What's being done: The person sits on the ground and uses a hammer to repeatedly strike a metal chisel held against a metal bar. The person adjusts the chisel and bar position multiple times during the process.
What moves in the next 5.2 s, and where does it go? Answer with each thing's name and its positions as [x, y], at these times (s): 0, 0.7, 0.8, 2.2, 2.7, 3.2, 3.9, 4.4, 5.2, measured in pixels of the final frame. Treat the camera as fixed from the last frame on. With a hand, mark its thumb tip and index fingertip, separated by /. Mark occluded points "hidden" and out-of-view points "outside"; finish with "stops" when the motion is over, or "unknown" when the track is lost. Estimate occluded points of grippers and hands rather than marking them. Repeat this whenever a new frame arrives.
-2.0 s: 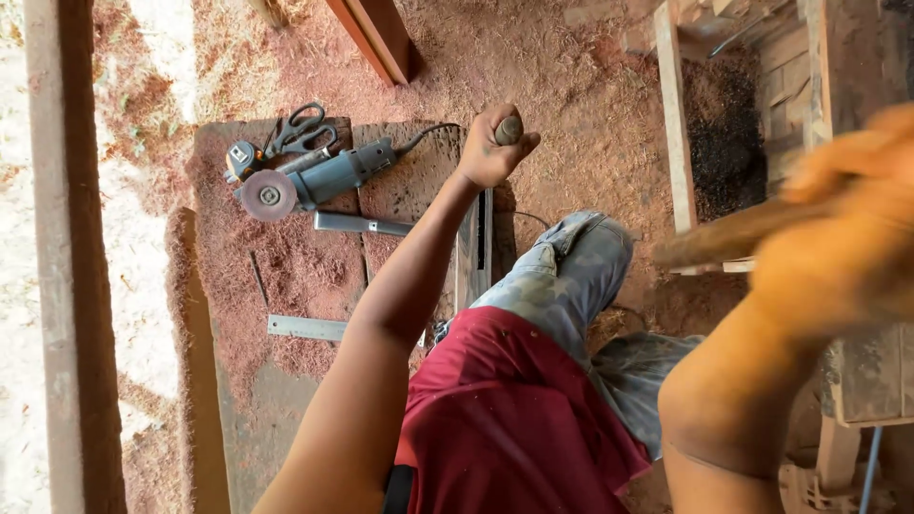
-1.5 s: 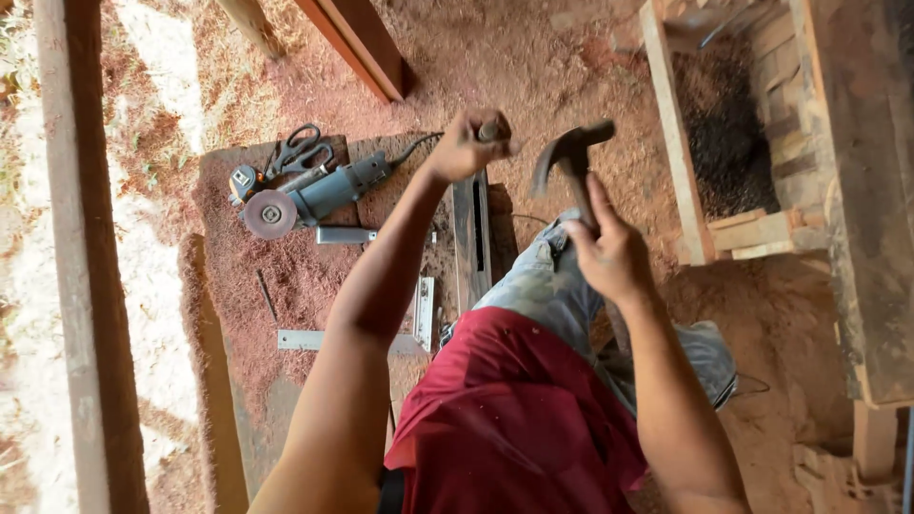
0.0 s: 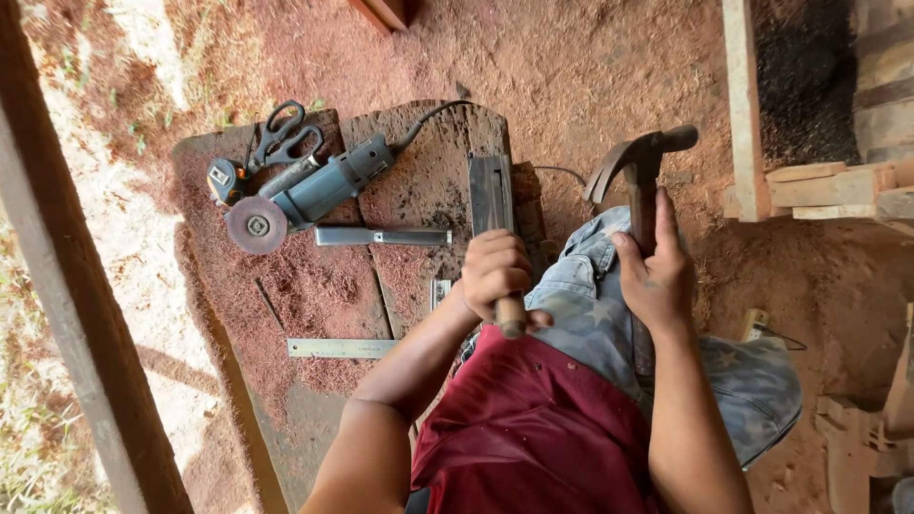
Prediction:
wooden-handled metal chisel: [503, 268] [511, 250] [510, 246] [488, 249] [509, 240] [511, 243] [512, 255] [515, 251] [495, 256]
left hand: [543, 314]/[532, 287] [559, 292]/[540, 274] [560, 287]/[539, 269] [522, 291]/[510, 275] [554, 276]/[538, 264] [556, 279]/[539, 269] [555, 291]/[539, 286] [567, 277]/[545, 276] [536, 278]/[524, 277]

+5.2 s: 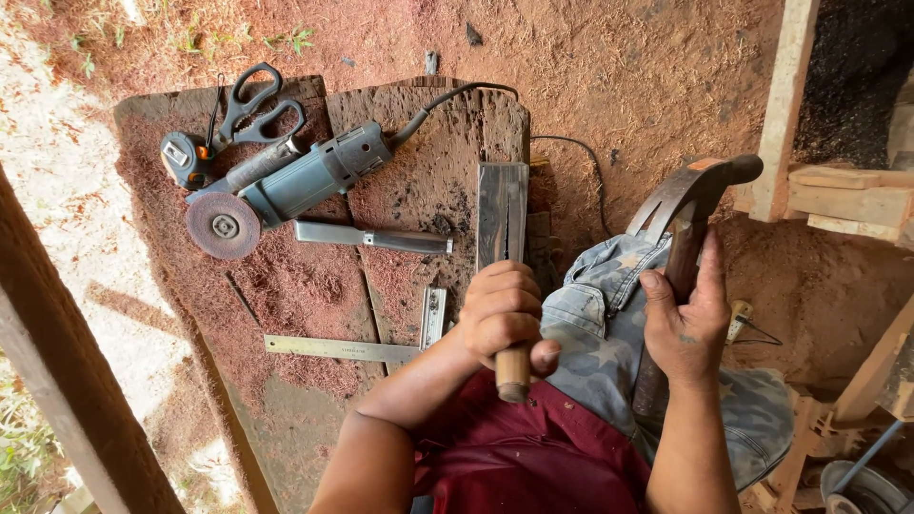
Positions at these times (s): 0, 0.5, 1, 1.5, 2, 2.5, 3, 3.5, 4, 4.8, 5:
claw hammer with wooden handle: [683, 266] [683, 264] [684, 263] [685, 262] [690, 277] [621, 383] [687, 397] [589, 335] [658, 297] [647, 307] [648, 304]
wooden-handled metal chisel: [510, 304] [526, 299] [528, 294] [542, 297] [541, 291] [526, 251] [537, 196] [505, 223] [505, 321] [512, 110] [513, 140]
left hand: [561, 346]/[543, 331] [581, 344]/[558, 329] [583, 339]/[561, 326] [603, 336]/[584, 326] [599, 305]/[579, 301] [598, 251]/[569, 248] [598, 187]/[563, 186] [563, 230]/[554, 197] [551, 347]/[530, 338] [581, 102]/[551, 110] [555, 143]/[546, 143]
right hand: [649, 267]/[710, 221] [651, 268]/[712, 222] [649, 269]/[707, 222] [652, 270]/[713, 221] [651, 286]/[718, 239] [611, 390]/[654, 379] [669, 391]/[738, 387] [574, 343]/[599, 294] [648, 272]/[699, 239] [627, 288]/[673, 254] [626, 289]/[675, 253]

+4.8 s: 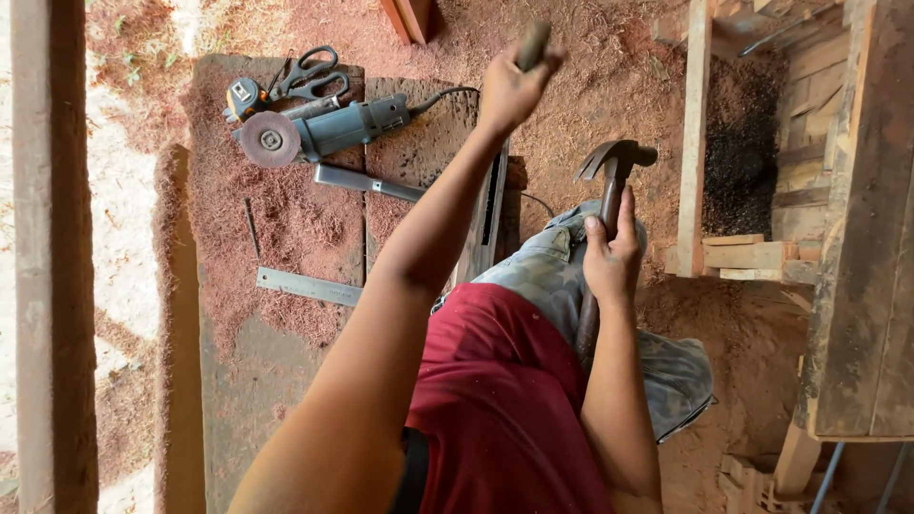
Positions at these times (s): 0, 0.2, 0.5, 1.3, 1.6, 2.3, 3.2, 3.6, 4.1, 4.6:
claw hammer with wooden handle: [606, 236] [606, 235] [606, 242] [639, 261] [637, 265] [656, 212] [726, 197] [558, 189] [597, 230] [606, 231]
wooden-handled metal chisel: [521, 71] [519, 95] [495, 82] [587, 154] [585, 155] [580, 142] [533, 117] [518, 124] [517, 191] [472, 76]
left hand: [565, 63]/[544, 82] [547, 90]/[539, 110] [530, 87]/[525, 86] [650, 173]/[634, 150] [649, 171]/[634, 149] [621, 147]/[617, 130] [573, 117]/[561, 113] [546, 136]/[547, 117] [544, 182]/[523, 191] [502, 61]/[485, 44]
right hand: [591, 219]/[622, 185] [590, 221]/[624, 187] [590, 223]/[622, 190] [672, 230]/[652, 234] [661, 229]/[675, 219] [645, 221]/[694, 176] [703, 188]/[752, 148] [552, 207]/[576, 157] [578, 218]/[614, 186] [593, 219]/[625, 184]

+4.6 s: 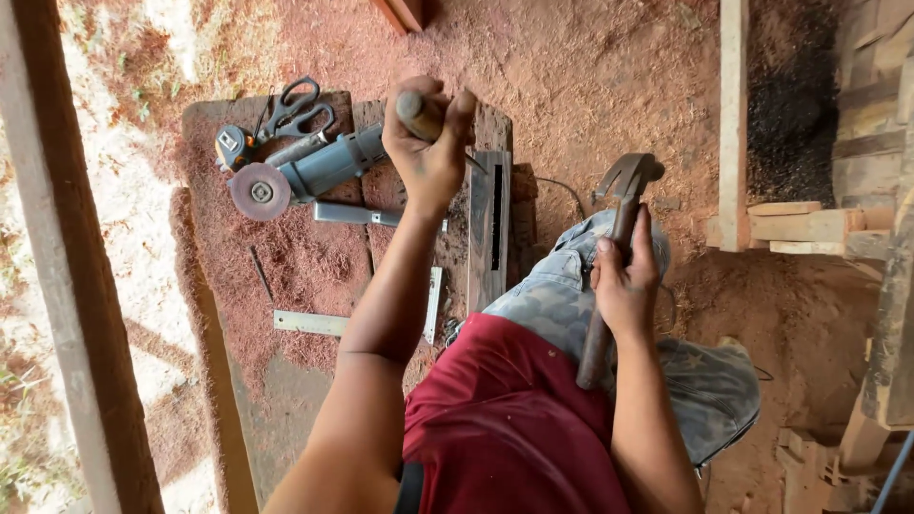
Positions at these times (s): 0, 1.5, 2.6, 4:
claw hammer with wooden handle: [617, 257] [577, 223] [539, 220] [542, 253]
wooden-handled metal chisel: [433, 128] [483, 153] [489, 161] [480, 190]
left hand: [465, 104]/[442, 89] [517, 145]/[502, 145] [548, 152]/[532, 146] [514, 178]/[501, 174]
right hand: [602, 245]/[636, 202] [569, 245]/[590, 194] [530, 238]/[537, 185] [540, 257]/[559, 212]

